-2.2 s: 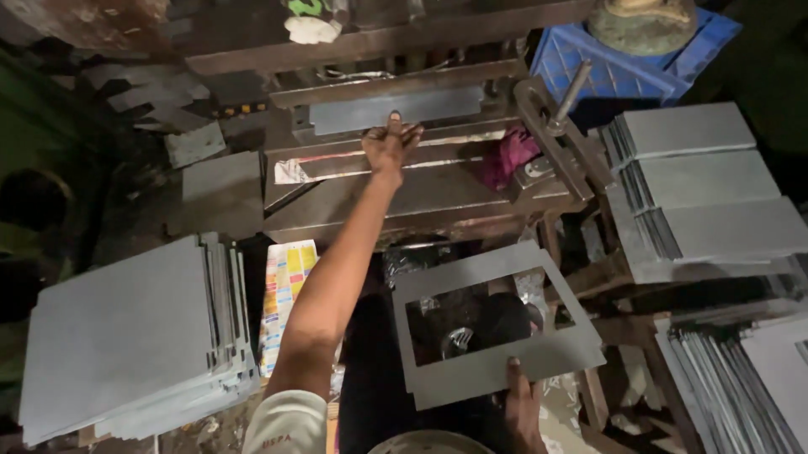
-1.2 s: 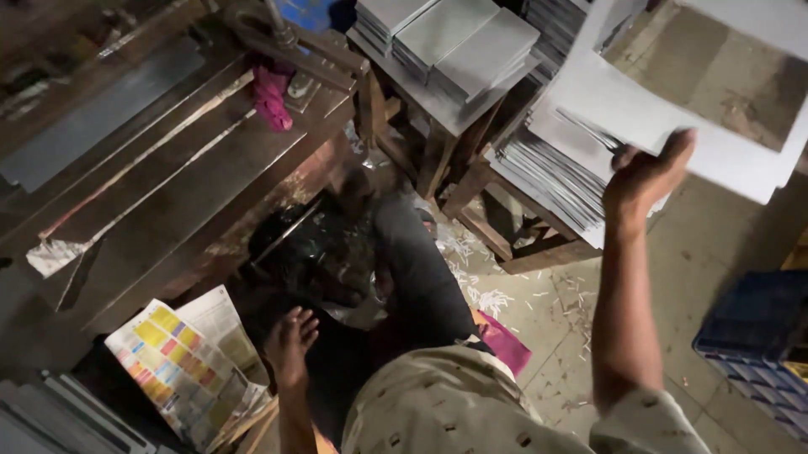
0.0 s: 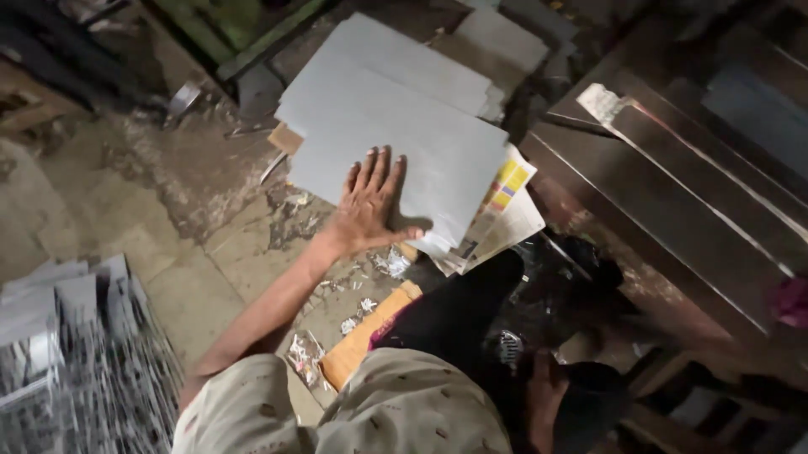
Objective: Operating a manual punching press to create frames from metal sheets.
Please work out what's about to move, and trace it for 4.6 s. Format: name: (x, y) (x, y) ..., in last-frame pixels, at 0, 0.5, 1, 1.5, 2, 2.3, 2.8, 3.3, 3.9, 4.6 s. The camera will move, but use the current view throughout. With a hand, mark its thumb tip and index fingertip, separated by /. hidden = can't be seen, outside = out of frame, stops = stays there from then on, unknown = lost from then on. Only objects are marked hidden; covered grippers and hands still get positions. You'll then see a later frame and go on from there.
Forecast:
grey metal sheet: (764, 120) (764, 120) (764, 120) (746, 159) (716, 250) (611, 336) (577, 365) (587, 381) outside hidden
grey metal sheet: (398, 164) (388, 165) (465, 193) (496, 255) (585, 217) (711, 176) (774, 144) outside stops
left hand: (425, 237)/(398, 155) (372, 201)/(370, 164) (410, 184)/(419, 184) (459, 267)/(452, 259) (538, 233)/(533, 225) (652, 213)/(654, 186) (761, 149)/(731, 159) (773, 241)/(765, 242) (593, 306)/(596, 305) (435, 156)/(427, 117)
right hand: (545, 355)/(533, 358) (540, 347)/(533, 343) (610, 312)/(595, 306) outside/(743, 185) (668, 296)/(664, 284) (614, 398)/(614, 388) (580, 422)/(577, 416) (575, 450)/(593, 446) outside (629, 408)/(628, 425)

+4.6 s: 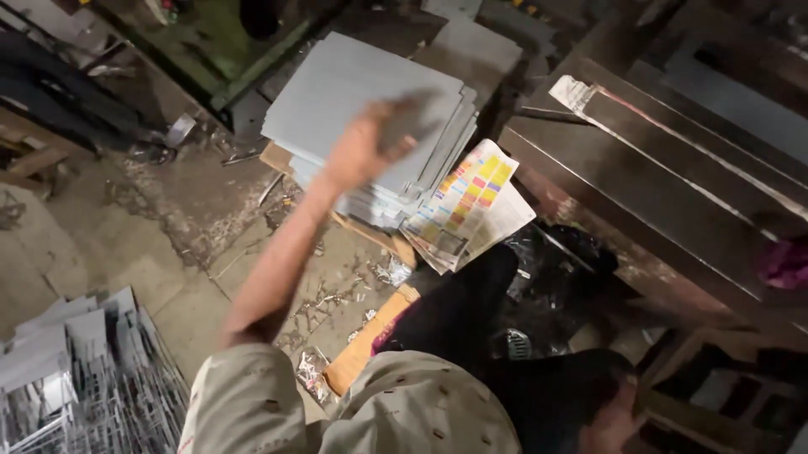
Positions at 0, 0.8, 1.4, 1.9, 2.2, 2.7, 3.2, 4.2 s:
grey metal sheet: (745, 107) (745, 107) (745, 107) (731, 131) (709, 268) (606, 346) (592, 358) outside
grey metal sheet: (353, 107) (374, 152) (411, 176) (465, 220) (562, 196) (729, 111) (762, 97) outside
left hand: (411, 152)/(400, 114) (385, 236)/(370, 156) (353, 201)/(359, 193) (423, 253)/(429, 249) (519, 236)/(515, 214) (714, 120)/(706, 134) (759, 97)/(740, 122) (574, 273)/(578, 274)
right hand: (635, 385)/(637, 402) (575, 338)/(569, 334) (710, 192)/(667, 195) (725, 174)/(708, 174) (638, 322)/(660, 311) (594, 404)/(605, 400) (589, 408)/(582, 405) outside

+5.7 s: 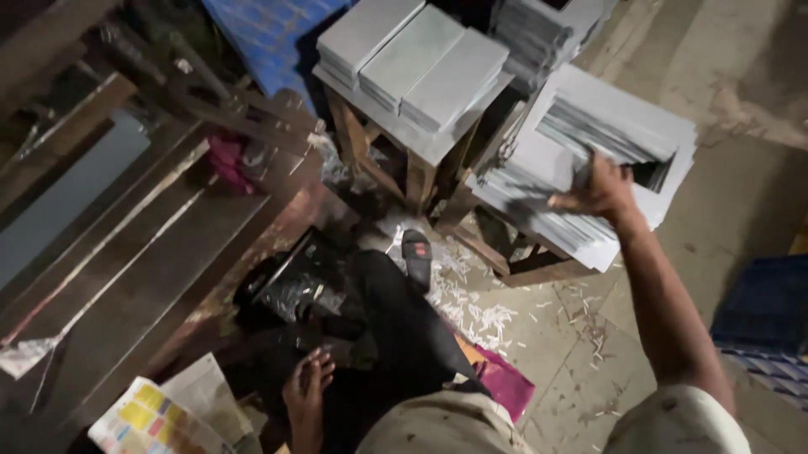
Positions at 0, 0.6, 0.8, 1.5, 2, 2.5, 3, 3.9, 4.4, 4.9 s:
grey metal sheet: (606, 141) (438, 251) stops
grey metal sheet: (69, 202) (69, 202) (69, 202) (69, 202) (69, 202) (69, 202) (69, 202) (69, 202) (93, 217) (143, 223)
left hand: (314, 360)/(318, 349) (311, 387)/(307, 374) outside outside outside outside outside outside outside outside
right hand: (563, 201)/(599, 143) (504, 199)/(519, 159) (393, 295)/(393, 260) (340, 392)/(328, 377) (320, 385)/(314, 369) (318, 406)/(305, 396) outside (249, 368)/(242, 376) (96, 209)/(119, 258) (163, 242)/(174, 249)

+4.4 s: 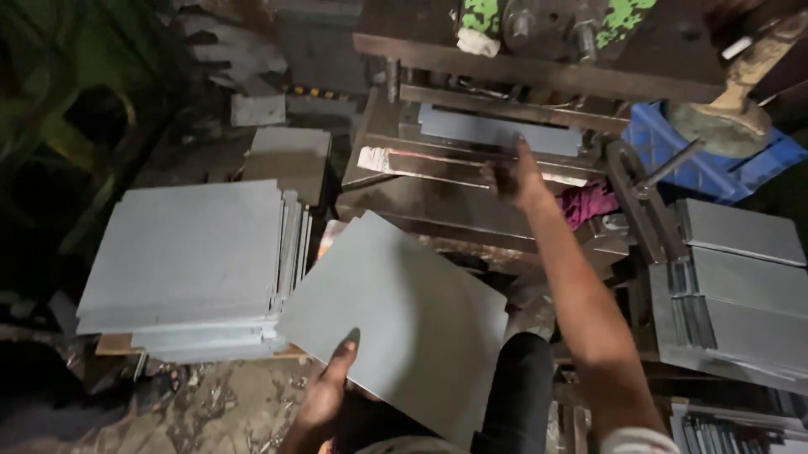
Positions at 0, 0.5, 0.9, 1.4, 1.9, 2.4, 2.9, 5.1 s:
grey metal sheet: (500, 130) (504, 158) (562, 239) (499, 345) (496, 400) (577, 420) outside hidden
grey metal sheet: (398, 325) (393, 280) (439, 241) (491, 151) (486, 136) (503, 120) stops
grey metal sheet: (183, 256) (183, 256) (183, 256) (183, 256) (183, 256) (183, 256) hidden (148, 246)
left hand: (349, 343)/(352, 335) (344, 317)/(358, 313) (401, 267)/(410, 268) (479, 171)/(482, 166) (480, 138)/(474, 153) (509, 203)/(516, 200) (488, 331)/(492, 330) (186, 239)/(144, 216)
right hand: (525, 134)/(491, 165) (513, 184)/(502, 190) (509, 306)/(497, 296) (517, 391)/(514, 388) (517, 436)/(516, 431) outside outside (567, 357)/(577, 350)

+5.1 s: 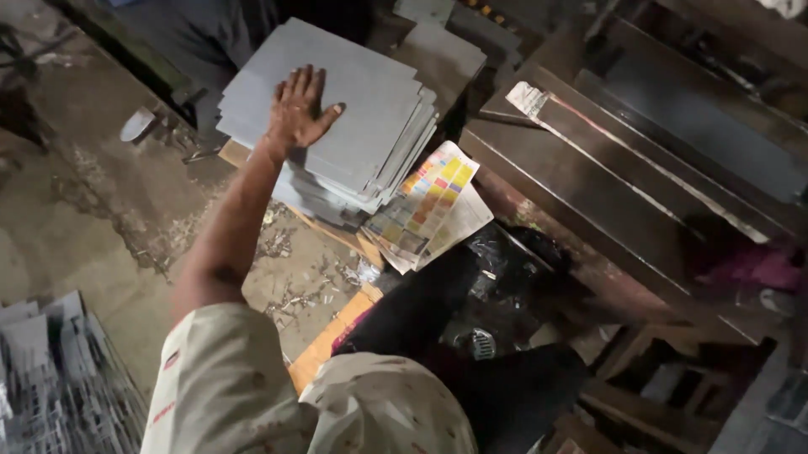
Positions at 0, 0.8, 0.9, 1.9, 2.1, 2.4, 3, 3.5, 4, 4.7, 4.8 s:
grey metal sheet: (707, 126) (707, 126) (707, 156) (698, 169) (695, 196) (603, 322) (588, 376) (612, 382) outside outside outside
grey metal sheet: (318, 103) (359, 172) (362, 168) (458, 190) (503, 196) (615, 184) (725, 129) (777, 117) stops
left hand: (347, 112)/(320, 73) (347, 244)/(351, 185) (340, 226)/(345, 177) (391, 202)/(385, 184) (438, 209)/(433, 200) (549, 214)/(546, 205) (708, 132)/(694, 139) (759, 162)/(752, 167) (541, 271)/(543, 280) (532, 280)/(537, 280) (528, 277)/(532, 277)
right hand: (640, 409)/(654, 410) (719, 182)/(652, 186) (736, 171)/(665, 176) (686, 204)/(674, 201) (660, 248)/(652, 229) (580, 353)/(570, 344) (551, 415)/(540, 415) (578, 418)/(549, 411) outside outside outside

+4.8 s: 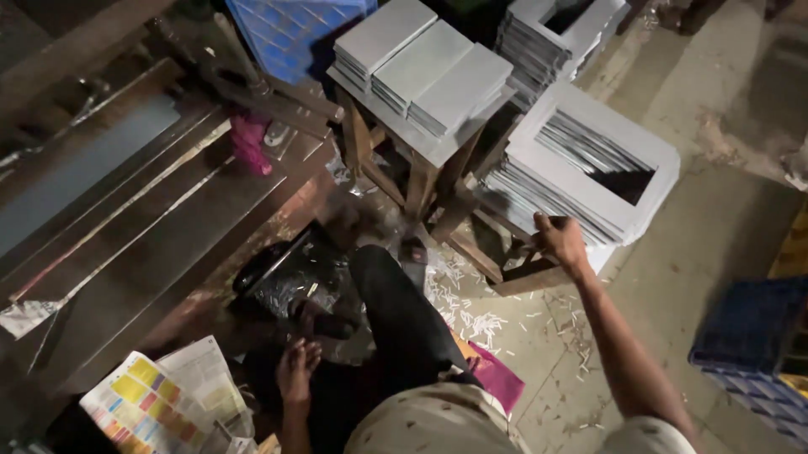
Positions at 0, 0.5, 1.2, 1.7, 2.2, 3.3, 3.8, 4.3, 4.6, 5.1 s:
grey metal sheet: (86, 174) (86, 174) (86, 174) (86, 174) (86, 174) (146, 219) (189, 217) (330, 305) (356, 313) (385, 301)
grey metal sheet: outside outside outside outside outside outside (181, 425) (121, 230) (111, 205) (110, 181)
left hand: (299, 345)/(302, 337) (304, 352)/(306, 347) outside outside outside outside outside (123, 275)/(136, 263) (109, 225)/(118, 235) (167, 219)/(174, 213)
right hand: (542, 203)/(540, 221) (534, 201)/(576, 166) (346, 349)/(346, 337) (362, 355)/(358, 345) (346, 364)/(340, 354) (178, 203)/(177, 245) (258, 240)/(256, 247) (388, 314)/(386, 298) (412, 332)/(405, 311) (438, 297)/(433, 298)

